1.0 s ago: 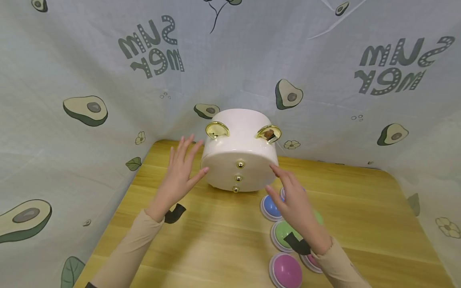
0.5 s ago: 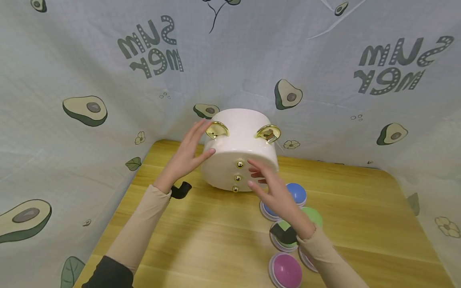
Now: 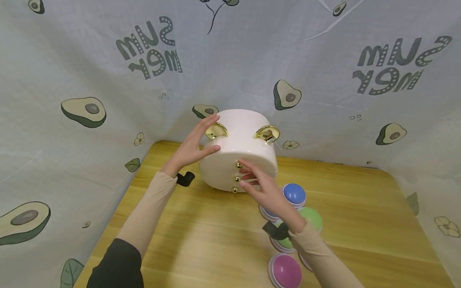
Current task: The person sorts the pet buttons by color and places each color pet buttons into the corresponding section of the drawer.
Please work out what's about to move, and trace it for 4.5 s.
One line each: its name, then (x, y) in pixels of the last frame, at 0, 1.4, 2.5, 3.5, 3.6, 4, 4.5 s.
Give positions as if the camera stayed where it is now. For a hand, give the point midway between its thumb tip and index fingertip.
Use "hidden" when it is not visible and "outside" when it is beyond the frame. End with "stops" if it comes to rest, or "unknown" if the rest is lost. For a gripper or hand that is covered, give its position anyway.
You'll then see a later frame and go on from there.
white top drawer with gold knob: (238, 163) (237, 167) (238, 178) stops
right hand: (247, 173) (242, 176) (243, 202) (256, 210) (262, 210) (287, 212) (305, 234)

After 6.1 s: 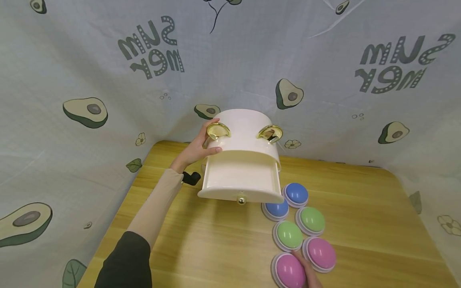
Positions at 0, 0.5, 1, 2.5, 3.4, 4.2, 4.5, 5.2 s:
pink pet button: (290, 270) (292, 267) (299, 243) (243, 166) (224, 169) (222, 176) stops
right hand: (297, 276) (301, 272) (308, 244) (251, 165) (231, 169) (244, 165) (266, 163) (308, 170)

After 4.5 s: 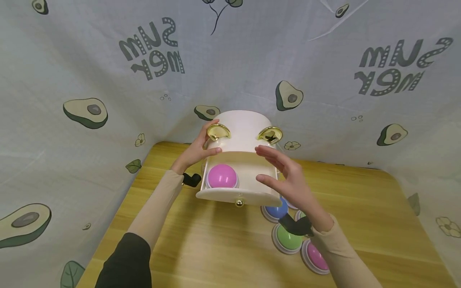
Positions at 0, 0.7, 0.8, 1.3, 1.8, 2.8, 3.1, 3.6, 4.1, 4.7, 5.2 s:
pink pet button: (316, 257) (316, 257) (316, 257) (316, 257) (316, 257) (316, 257) (320, 255) (321, 255) (332, 245) (344, 213) (334, 193)
right hand: (266, 164) (308, 171) (313, 174) (351, 200) (368, 225) (337, 256) (333, 255) (332, 255) (345, 245) (358, 213) (348, 193)

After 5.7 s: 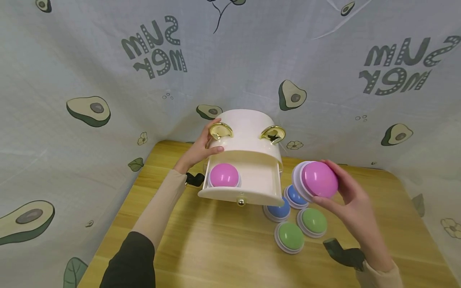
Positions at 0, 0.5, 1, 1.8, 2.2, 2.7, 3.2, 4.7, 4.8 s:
pink pet button: (316, 180) (296, 171) (280, 169) (263, 170) (261, 172) (259, 182) stops
right hand: (329, 181) (309, 173) (291, 169) (274, 169) (272, 172) (272, 171) (281, 172) (257, 225) (252, 228)

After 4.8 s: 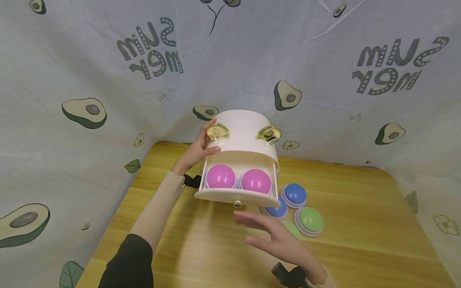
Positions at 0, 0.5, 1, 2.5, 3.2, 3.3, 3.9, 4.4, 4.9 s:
white top drawer with gold knob: (238, 182) (238, 182) (238, 180) (239, 166) stops
right hand: (249, 227) (244, 216) (245, 207) (245, 175) (245, 170) (245, 170) (250, 176) (247, 190) (245, 187)

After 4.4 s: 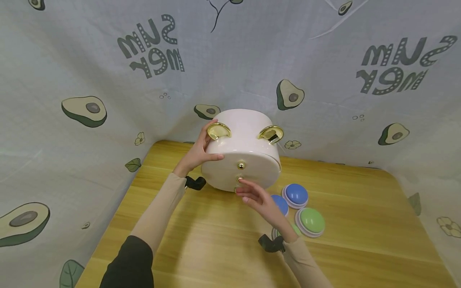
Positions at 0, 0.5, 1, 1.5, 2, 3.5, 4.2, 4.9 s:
white middle drawer with gold knob: (238, 178) (238, 178) (239, 179) (239, 180) (239, 180) (237, 200) stops
right hand: (249, 190) (247, 187) (246, 184) (245, 184) (246, 193) (244, 238) (243, 245) (254, 246)

